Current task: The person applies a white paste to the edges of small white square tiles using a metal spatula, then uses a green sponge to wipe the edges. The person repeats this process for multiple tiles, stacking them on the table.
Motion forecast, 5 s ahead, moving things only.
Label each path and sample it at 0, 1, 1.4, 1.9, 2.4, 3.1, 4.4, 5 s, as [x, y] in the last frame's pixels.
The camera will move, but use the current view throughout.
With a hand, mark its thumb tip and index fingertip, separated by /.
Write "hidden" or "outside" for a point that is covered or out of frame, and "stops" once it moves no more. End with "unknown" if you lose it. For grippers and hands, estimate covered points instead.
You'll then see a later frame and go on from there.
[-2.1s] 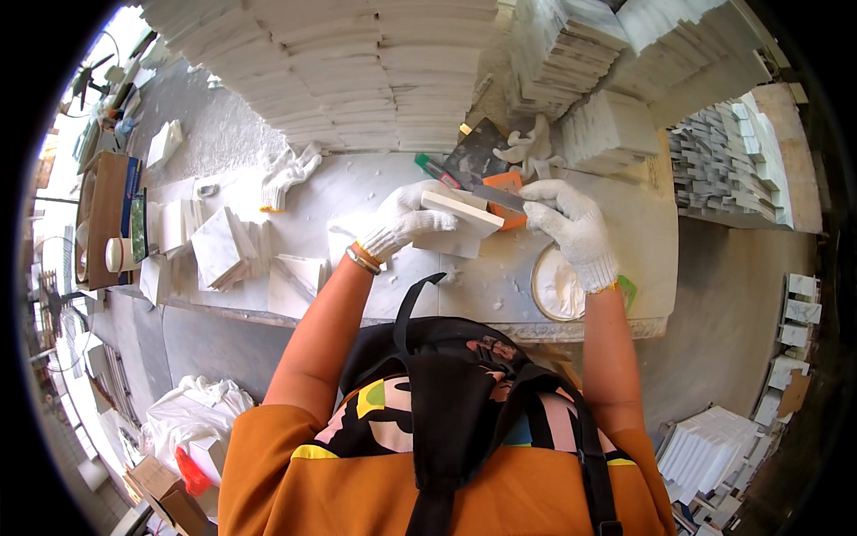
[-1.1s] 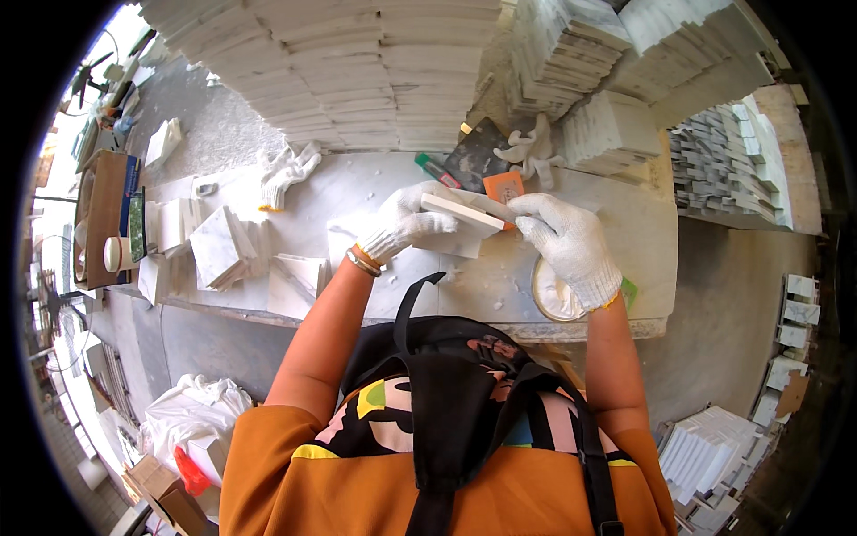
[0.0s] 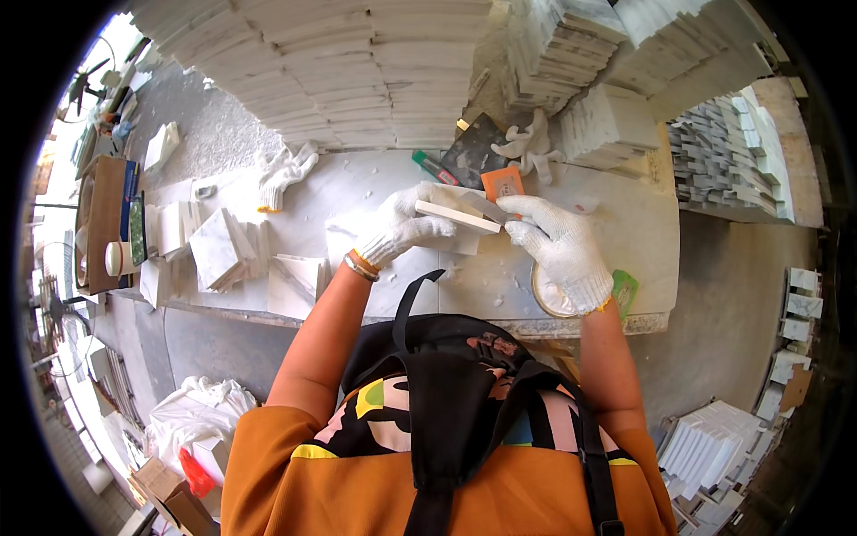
white square tile: [457, 218] [453, 223] [453, 249] [463, 235] [464, 232] [463, 232] [464, 232] [458, 227]
flat metal spatula blade: [491, 210] [499, 220] [490, 259] [495, 221] [498, 204] [490, 250] [469, 253] [486, 239]
left hand: [453, 230]/[449, 215] [445, 242]/[449, 224] [446, 257]/[450, 230] [447, 258]/[446, 211] [466, 286]/[434, 203] stops
right hand: [516, 230]/[509, 204] [522, 242]/[515, 219] [516, 265]/[511, 263] [514, 233]/[509, 232] [520, 212]/[515, 210] [517, 252]/[505, 239] [491, 263]/[484, 244] [494, 258]/[490, 237]

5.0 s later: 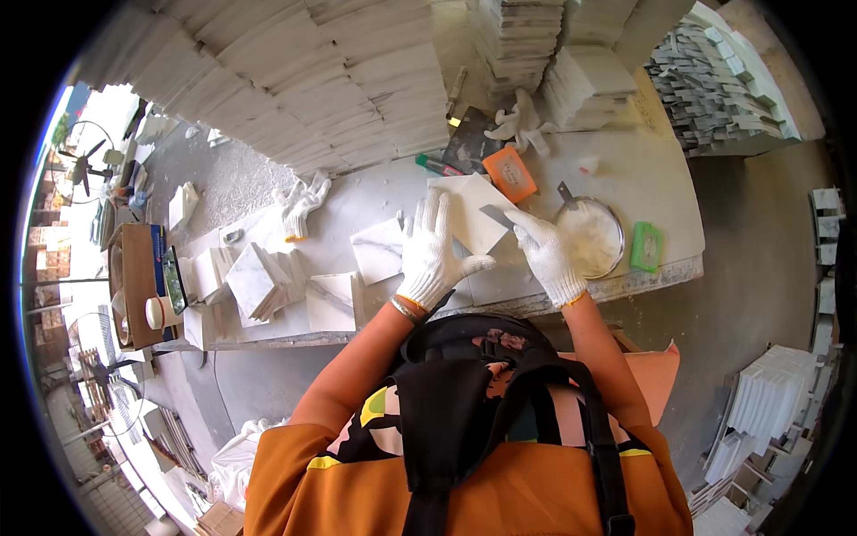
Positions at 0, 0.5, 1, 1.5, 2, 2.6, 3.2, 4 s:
flat metal spatula blade: [499, 217] [526, 221] [483, 236] [571, 232] [598, 259] [603, 279] stops
green sponge block: [647, 247] [647, 247] [647, 247] [647, 247] [647, 247] [643, 242] [545, 232] [520, 214]
left hand: [488, 265]/[443, 194] [473, 275]/[451, 197] [475, 269]/[447, 198] [476, 268]/[498, 203] [494, 254]/[507, 206] [474, 253]/[491, 191] [476, 260]/[483, 186] [479, 263]/[483, 191]
right hand: [513, 235]/[504, 216] [539, 246]/[539, 226] [506, 254]/[502, 234] [574, 256]/[576, 234] [600, 272]/[603, 262] [639, 237]/[664, 226] [559, 222]/[551, 207] [513, 209]/[531, 190]

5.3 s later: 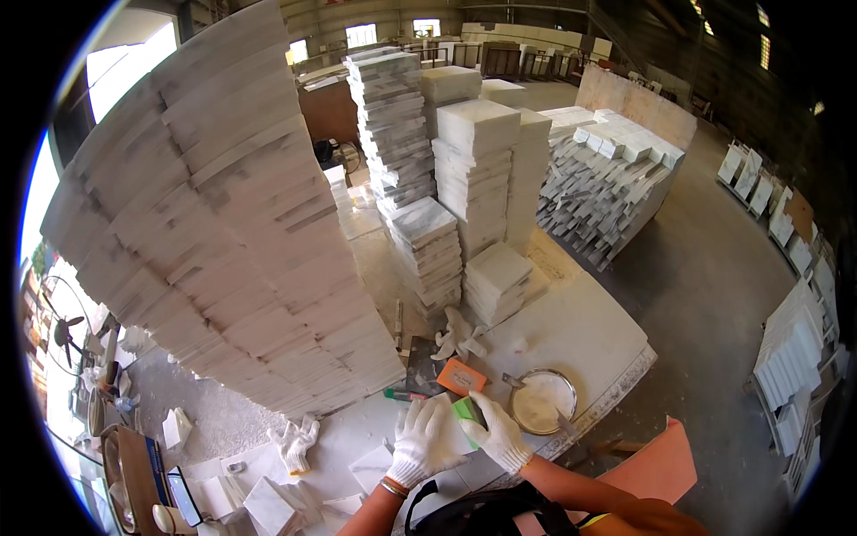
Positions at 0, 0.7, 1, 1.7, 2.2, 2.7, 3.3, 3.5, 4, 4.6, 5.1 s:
green sponge block: [470, 418] [479, 421] [479, 415] [480, 435] [481, 424] [478, 413] [475, 426] [476, 407] [474, 412] [476, 419] [478, 413]

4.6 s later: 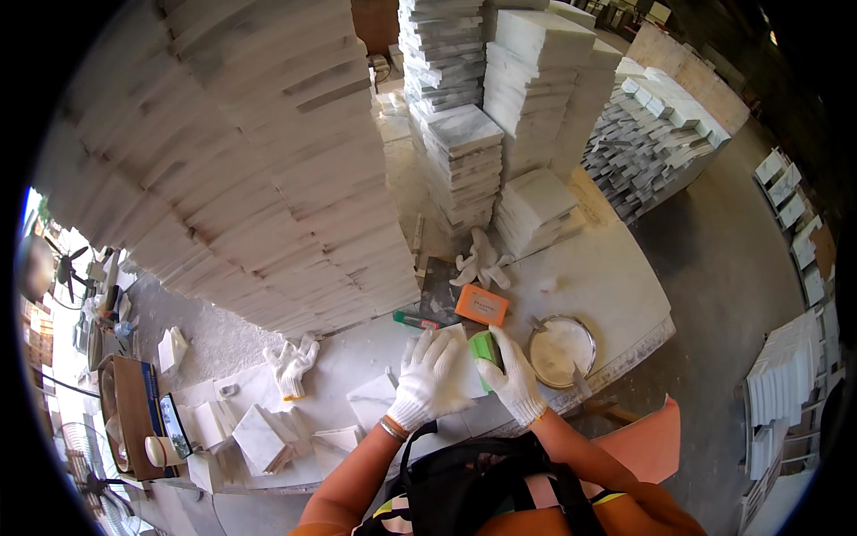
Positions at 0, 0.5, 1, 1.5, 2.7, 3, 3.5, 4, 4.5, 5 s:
green sponge block: [487, 359] [490, 352] [490, 354] [489, 364] [491, 366] [496, 372] [493, 377] [490, 361] stops

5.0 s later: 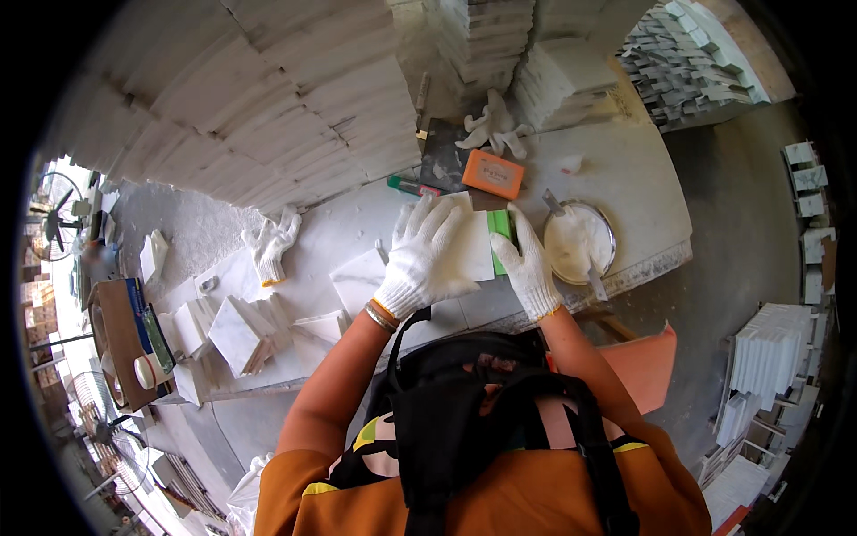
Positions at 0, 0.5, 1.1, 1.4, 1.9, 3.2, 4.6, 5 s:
white square tile: [455, 247] [453, 247] [453, 249] [453, 249] [453, 247] [476, 259] [446, 253] [462, 266]
green sponge block: [502, 241] [503, 252] [505, 260] [503, 261] [493, 254] [631, 229] stops
left hand: [467, 284]/[461, 210] [466, 285]/[460, 210] [467, 285]/[464, 211] [465, 286]/[460, 211] [467, 285]/[459, 208] [484, 298]/[483, 225] [472, 301]/[442, 224] [476, 303]/[437, 215]
right hand: [493, 246]/[513, 210] [496, 253]/[513, 217] [497, 260]/[516, 226] [495, 261]/[515, 223] [481, 261]/[505, 212] [522, 214]/[514, 202] [511, 259]/[490, 250] [489, 265]/[472, 244]

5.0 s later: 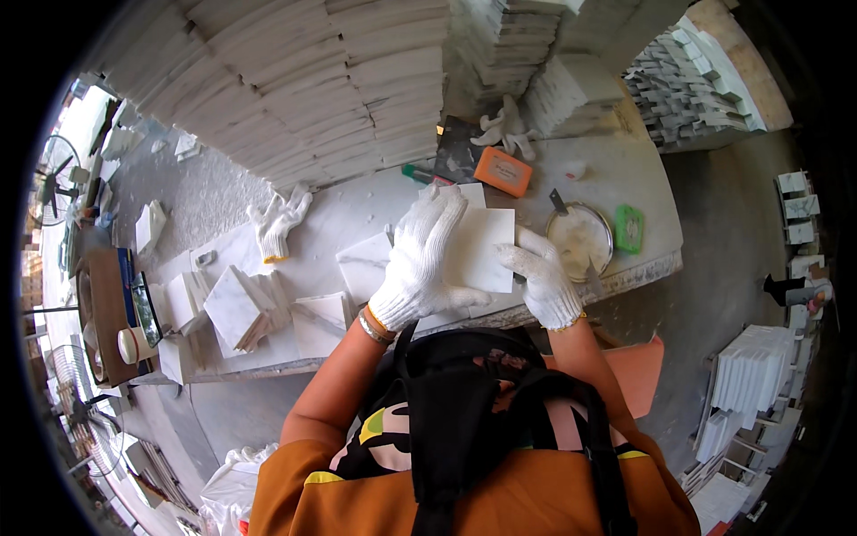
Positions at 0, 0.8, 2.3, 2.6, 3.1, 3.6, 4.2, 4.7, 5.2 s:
white square tile: [474, 249] [480, 254] [489, 264] [502, 262] [495, 269] [503, 261] [513, 247] [508, 251] [540, 228]
left hand: [483, 288]/[457, 196] [461, 257]/[457, 238] [464, 225]/[470, 224] [447, 222]/[456, 220] [459, 224]/[474, 227] [457, 221]/[480, 228] [496, 269]/[498, 247] [458, 225]/[473, 221] [488, 260]/[500, 260]
right hand: [500, 249]/[483, 230] [524, 224]/[515, 201] [501, 275]/[506, 253] [520, 270]/[520, 249] [517, 263]/[509, 247] [530, 246]/[520, 231] [542, 229]/[533, 215] [542, 232]/[530, 221] [578, 218]/[563, 203]

